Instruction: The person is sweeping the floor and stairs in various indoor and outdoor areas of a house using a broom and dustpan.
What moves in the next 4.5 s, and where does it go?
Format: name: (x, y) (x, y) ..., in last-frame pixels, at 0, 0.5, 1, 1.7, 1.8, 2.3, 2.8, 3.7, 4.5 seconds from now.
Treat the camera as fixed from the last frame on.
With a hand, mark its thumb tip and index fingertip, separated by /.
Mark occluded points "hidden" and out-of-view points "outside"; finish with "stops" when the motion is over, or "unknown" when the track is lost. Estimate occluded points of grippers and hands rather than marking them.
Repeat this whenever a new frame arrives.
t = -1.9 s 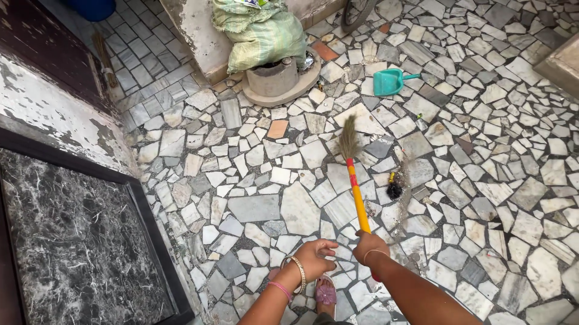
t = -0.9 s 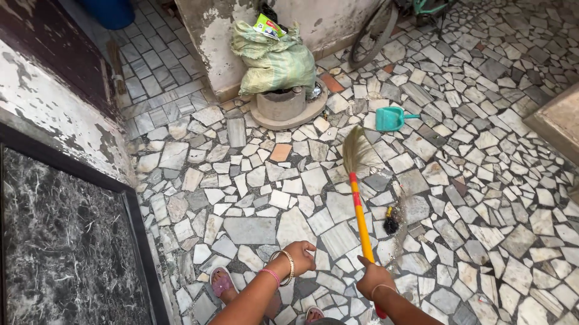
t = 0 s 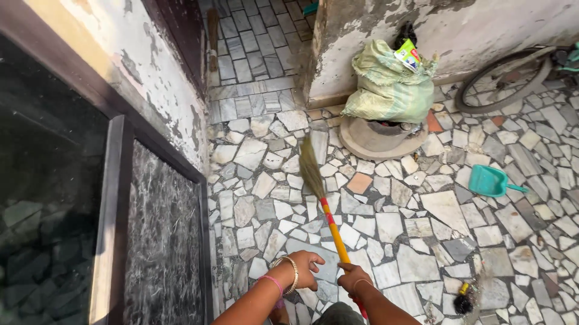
grass broom with yellow and red handle: (331, 221) (337, 184) (364, 143) (402, 209) (417, 215) (430, 192) (457, 186) (543, 212) (528, 113)
left hand: (316, 290)/(323, 264) (351, 220)/(355, 211) (351, 200)/(350, 195) (374, 173)/(376, 170) (382, 176)/(385, 173) (385, 198)/(391, 198) (419, 197)/(422, 197) (534, 225)/(535, 229) (518, 132)/(519, 136)
right hand: (341, 279)/(339, 263) (337, 263)/(336, 242) (348, 191)/(348, 180) (407, 256)/(398, 246) (420, 264)/(412, 253) (420, 244)/(418, 231) (435, 228)/(433, 216) (523, 277)/(516, 260) (531, 148)/(523, 143)

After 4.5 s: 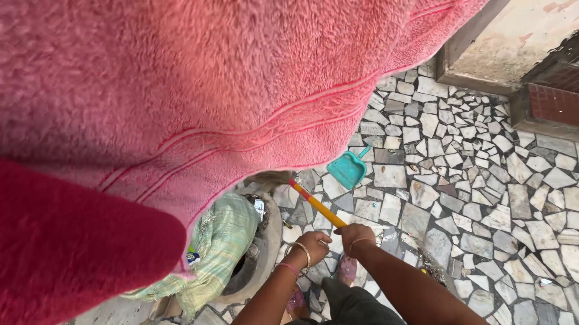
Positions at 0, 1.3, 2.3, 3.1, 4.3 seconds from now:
grass broom with yellow and red handle: (309, 199) (360, 211) (461, 268) outside (465, 287)
left hand: (325, 246)/(329, 240) (368, 201)/(371, 198) (408, 245)/(413, 242) (533, 282)/(533, 288) (459, 259)/(454, 270)
right hand: (348, 241)/(337, 232) (404, 248)/(395, 243) outside outside (376, 315)/(401, 319)

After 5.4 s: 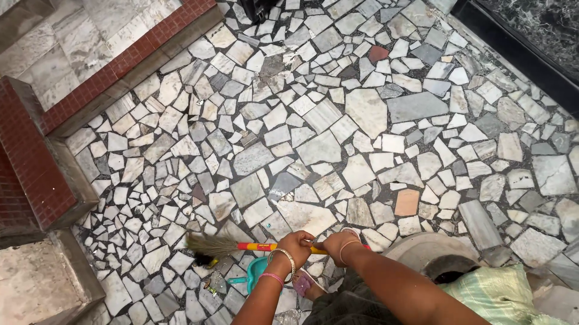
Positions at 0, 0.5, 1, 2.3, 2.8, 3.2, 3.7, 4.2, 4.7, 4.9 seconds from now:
grass broom with yellow and red handle: (267, 247) (376, 189) (271, 286) (153, 113) (203, 53) (101, 100) (46, 77) (43, 73) (21, 115) outside
left hand: (309, 248)/(313, 240) (329, 240)/(335, 234) (284, 247)/(289, 241) (194, 120)/(198, 116) (126, 94)/(133, 91) (85, 119)/(91, 117) (61, 106)/(66, 104) (61, 85)/(66, 86) (49, 90)/(52, 89) (39, 89)/(40, 88)
right hand: (344, 260)/(321, 247) (434, 269)/(420, 235) (343, 291)/(319, 275) (239, 103)/(220, 103) (216, 79)/(223, 76) (140, 104)/(136, 97) (86, 59)/(78, 62) (80, 51)/(73, 58) (64, 46)/(59, 65) (34, 28)/(24, 39)

